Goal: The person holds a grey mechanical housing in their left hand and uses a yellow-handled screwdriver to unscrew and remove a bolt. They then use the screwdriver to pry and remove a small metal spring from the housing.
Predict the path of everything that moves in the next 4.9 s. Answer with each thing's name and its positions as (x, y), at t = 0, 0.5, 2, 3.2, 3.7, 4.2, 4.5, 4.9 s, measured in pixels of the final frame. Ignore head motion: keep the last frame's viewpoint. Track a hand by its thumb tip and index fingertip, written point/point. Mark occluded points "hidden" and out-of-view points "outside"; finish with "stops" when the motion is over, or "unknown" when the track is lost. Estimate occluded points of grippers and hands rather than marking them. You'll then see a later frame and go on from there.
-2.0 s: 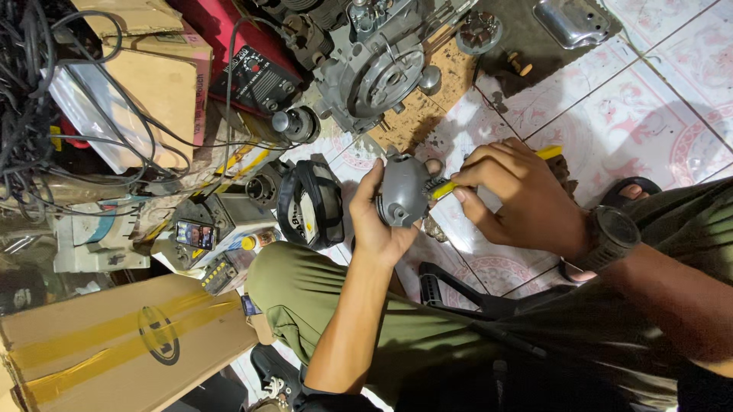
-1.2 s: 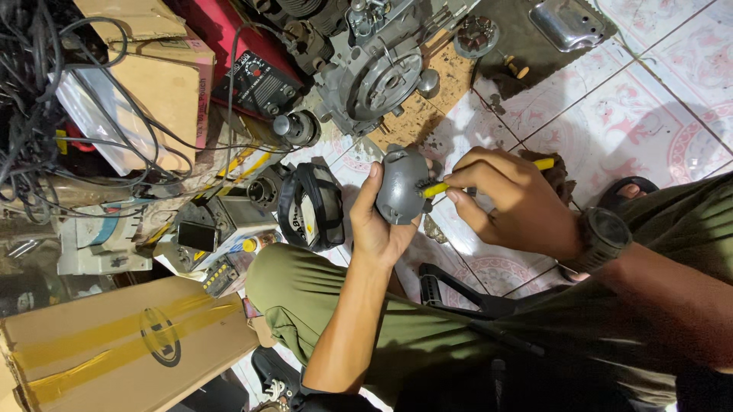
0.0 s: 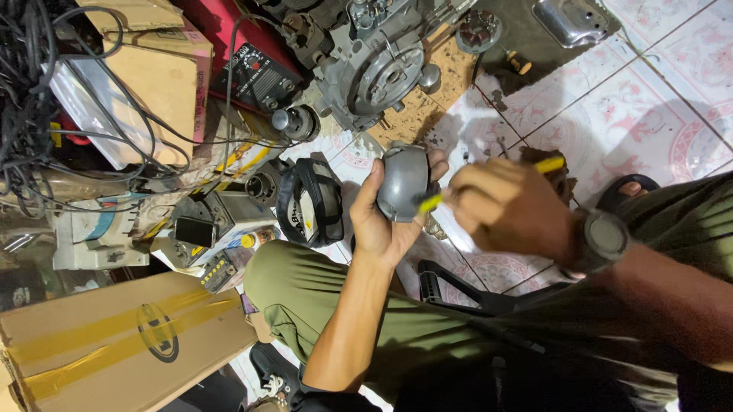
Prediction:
grey metal housing: (403, 183) (405, 183) (374, 203) (389, 196) (390, 193) (393, 194) (387, 192) (385, 194)
yellow-handled tool: (435, 201) (435, 199) (404, 233) (416, 222) stops
left hand: (378, 164)/(424, 150) (381, 163)/(426, 149) (345, 195)/(366, 178) (361, 189)/(375, 172) (362, 189)/(369, 168) (366, 188)/(374, 169) (361, 190)/(371, 169) (358, 192)/(367, 169)
right hand: (454, 204)/(462, 208) (452, 205)/(461, 205) (414, 234)/(420, 233) (425, 223)/(428, 222) (429, 219)/(430, 215) stops

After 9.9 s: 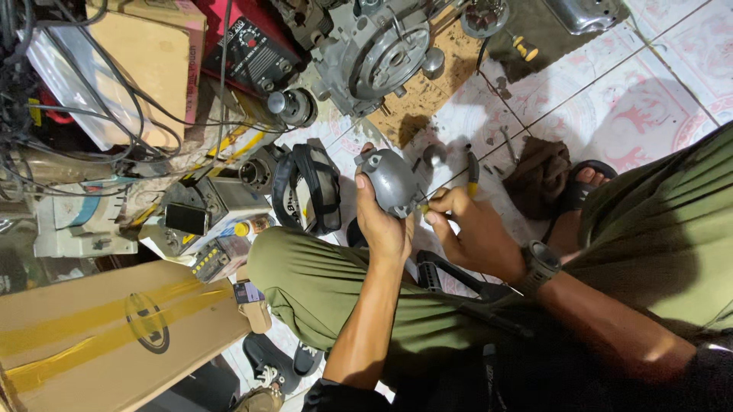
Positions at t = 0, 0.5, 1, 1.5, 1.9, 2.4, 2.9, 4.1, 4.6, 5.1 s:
left hand: (357, 176)/(370, 154) (366, 180)/(374, 153) (364, 181)/(372, 154) (365, 180)/(370, 148) (366, 182)/(370, 150) stops

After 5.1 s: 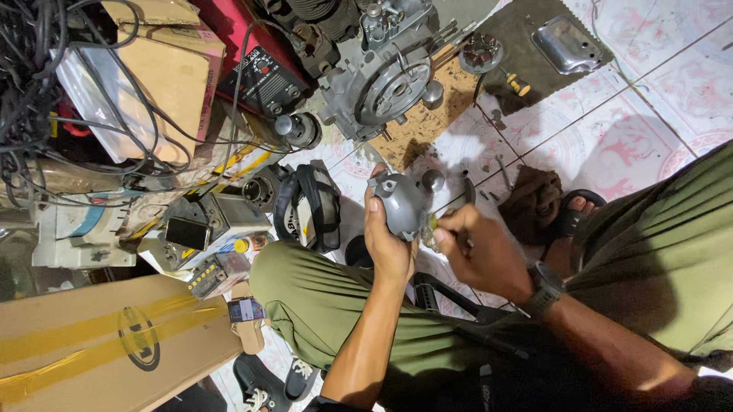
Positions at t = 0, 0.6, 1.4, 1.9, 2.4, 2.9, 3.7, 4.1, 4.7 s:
left hand: (374, 202)/(378, 168) (376, 201)/(380, 168) (372, 200)/(378, 167) (383, 200)/(386, 166) (376, 200)/(383, 165) (380, 201)/(383, 167) (374, 201)/(383, 163) (376, 203)/(386, 166) (391, 203)/(387, 169)

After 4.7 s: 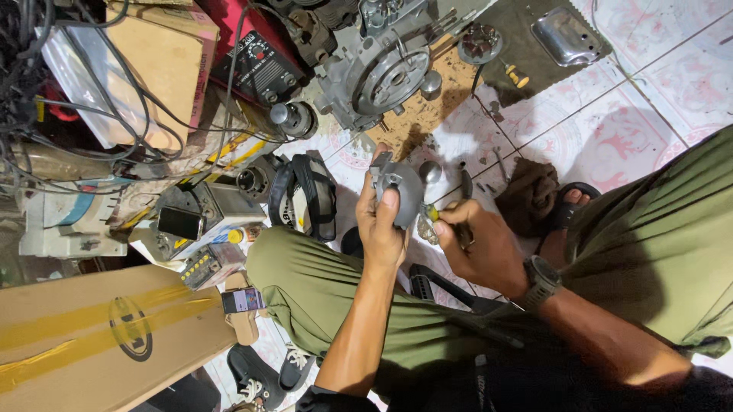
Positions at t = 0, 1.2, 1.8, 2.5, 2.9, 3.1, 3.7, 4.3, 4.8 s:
grey metal housing: (402, 189) (400, 199) (395, 203) (396, 204) (395, 205) (387, 205) (393, 206) (402, 207) (399, 203)
left hand: (390, 190)/(386, 156) (361, 190)/(392, 165) (352, 195)/(384, 168) (356, 199)/(387, 169) (353, 202)/(389, 170) (339, 209)/(382, 170) (348, 204)/(389, 172) (362, 204)/(399, 175) (356, 203)/(395, 169)

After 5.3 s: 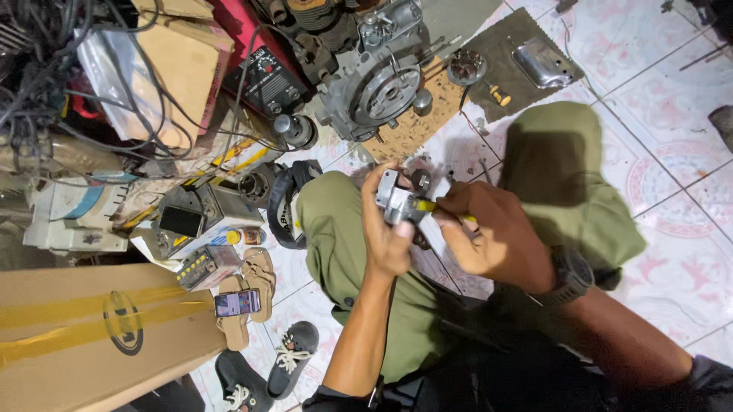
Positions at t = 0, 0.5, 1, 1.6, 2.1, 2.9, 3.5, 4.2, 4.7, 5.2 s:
grey metal housing: (401, 200) (407, 222) (408, 179) (391, 135) (390, 125) (416, 163) (408, 175) (394, 173) (397, 174) (398, 177)
yellow-handled tool: (428, 206) (446, 210) (439, 176) (424, 130) (408, 111) (440, 173) (429, 180) (411, 182) (428, 200) (423, 202)
left hand: (405, 227)/(389, 162) (436, 241)/(385, 183) (435, 198)/(389, 147) (364, 133)/(369, 92) (368, 118)/(388, 94) (386, 136)/(392, 124) (387, 151)/(396, 141) (363, 156)/(371, 137) (366, 159)/(369, 138) (371, 167)/(369, 143)
right hand: (438, 212)/(445, 205) (456, 215)/(455, 210) (448, 180)/(449, 176) (431, 138)/(437, 132) (414, 113)/(420, 112) (455, 168)/(468, 165) (440, 175)/(455, 179) (421, 187)/(429, 187) (412, 199)/(418, 191) (404, 197)/(414, 195)

